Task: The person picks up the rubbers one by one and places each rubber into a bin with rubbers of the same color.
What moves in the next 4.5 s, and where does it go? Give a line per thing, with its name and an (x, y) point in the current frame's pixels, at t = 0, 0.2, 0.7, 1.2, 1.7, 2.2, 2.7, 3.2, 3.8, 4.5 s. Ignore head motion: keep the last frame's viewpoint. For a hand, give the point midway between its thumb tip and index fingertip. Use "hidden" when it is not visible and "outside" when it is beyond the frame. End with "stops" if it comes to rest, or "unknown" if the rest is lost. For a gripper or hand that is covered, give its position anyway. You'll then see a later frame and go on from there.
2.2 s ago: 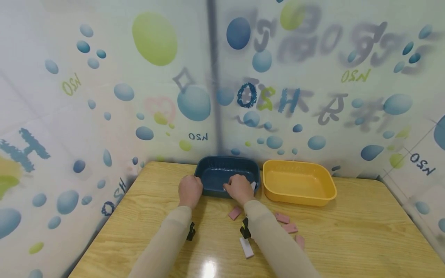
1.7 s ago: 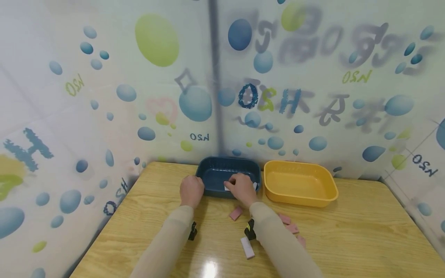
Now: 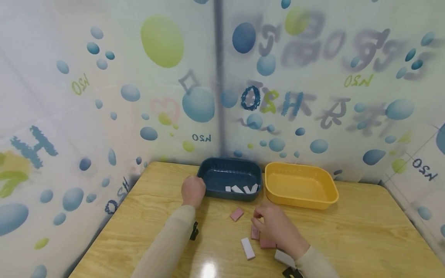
white eraser: (248, 248) (248, 248) (248, 248) (248, 248) (247, 247) (248, 247) (248, 247) (248, 246) (246, 243) (246, 227)
right hand: (250, 222) (250, 230) (250, 245) (250, 259) (248, 262) (250, 260) (250, 259) (252, 253) (250, 245) (250, 232)

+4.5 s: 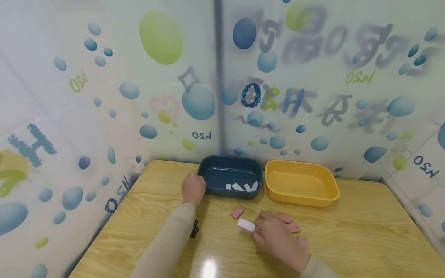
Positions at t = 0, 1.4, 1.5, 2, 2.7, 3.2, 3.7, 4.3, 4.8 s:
white eraser: (247, 225) (252, 188) (252, 187) (253, 182) (249, 179) stops
right hand: (251, 230) (256, 193) (256, 192) (256, 187) (253, 183) (250, 180) (248, 178) (248, 176) (250, 172)

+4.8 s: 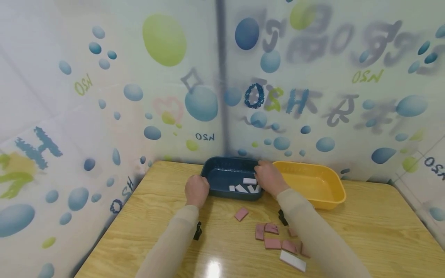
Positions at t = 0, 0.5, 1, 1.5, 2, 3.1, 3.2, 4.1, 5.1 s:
right hand: (253, 174) (255, 175) (260, 177) (267, 186) (276, 201) (290, 240) (291, 244) (295, 268) (297, 270)

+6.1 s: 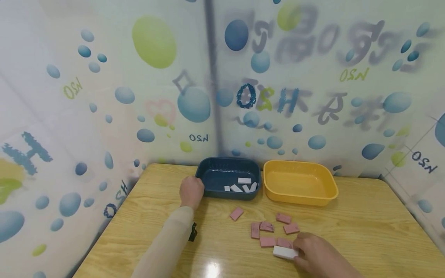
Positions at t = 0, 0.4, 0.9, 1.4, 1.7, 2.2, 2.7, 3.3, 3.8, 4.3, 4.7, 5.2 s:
long white eraser: (286, 253) (284, 249) (279, 235) (275, 221) (271, 213) (264, 196) (256, 182) (242, 177) (235, 180) (229, 182) stops
right hand: (290, 259) (288, 255) (281, 239) (278, 225) (276, 218) (268, 200) (261, 187) (246, 181) (239, 181) (233, 183) (231, 182) (231, 178)

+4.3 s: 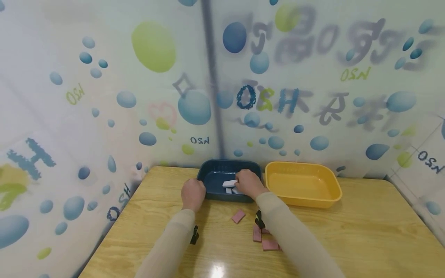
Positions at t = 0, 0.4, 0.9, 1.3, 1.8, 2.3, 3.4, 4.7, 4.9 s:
right hand: (234, 184) (232, 184) (233, 179) (239, 182) (250, 185) (276, 184) (331, 186) (337, 199) (336, 199)

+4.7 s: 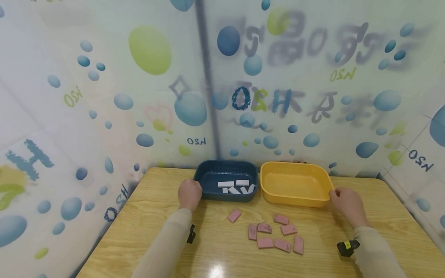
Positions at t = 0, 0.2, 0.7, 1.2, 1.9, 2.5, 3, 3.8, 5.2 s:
left hand: (191, 188) (192, 188) (192, 188) (191, 187) (190, 182) (216, 204) (225, 218) (227, 220) (227, 223)

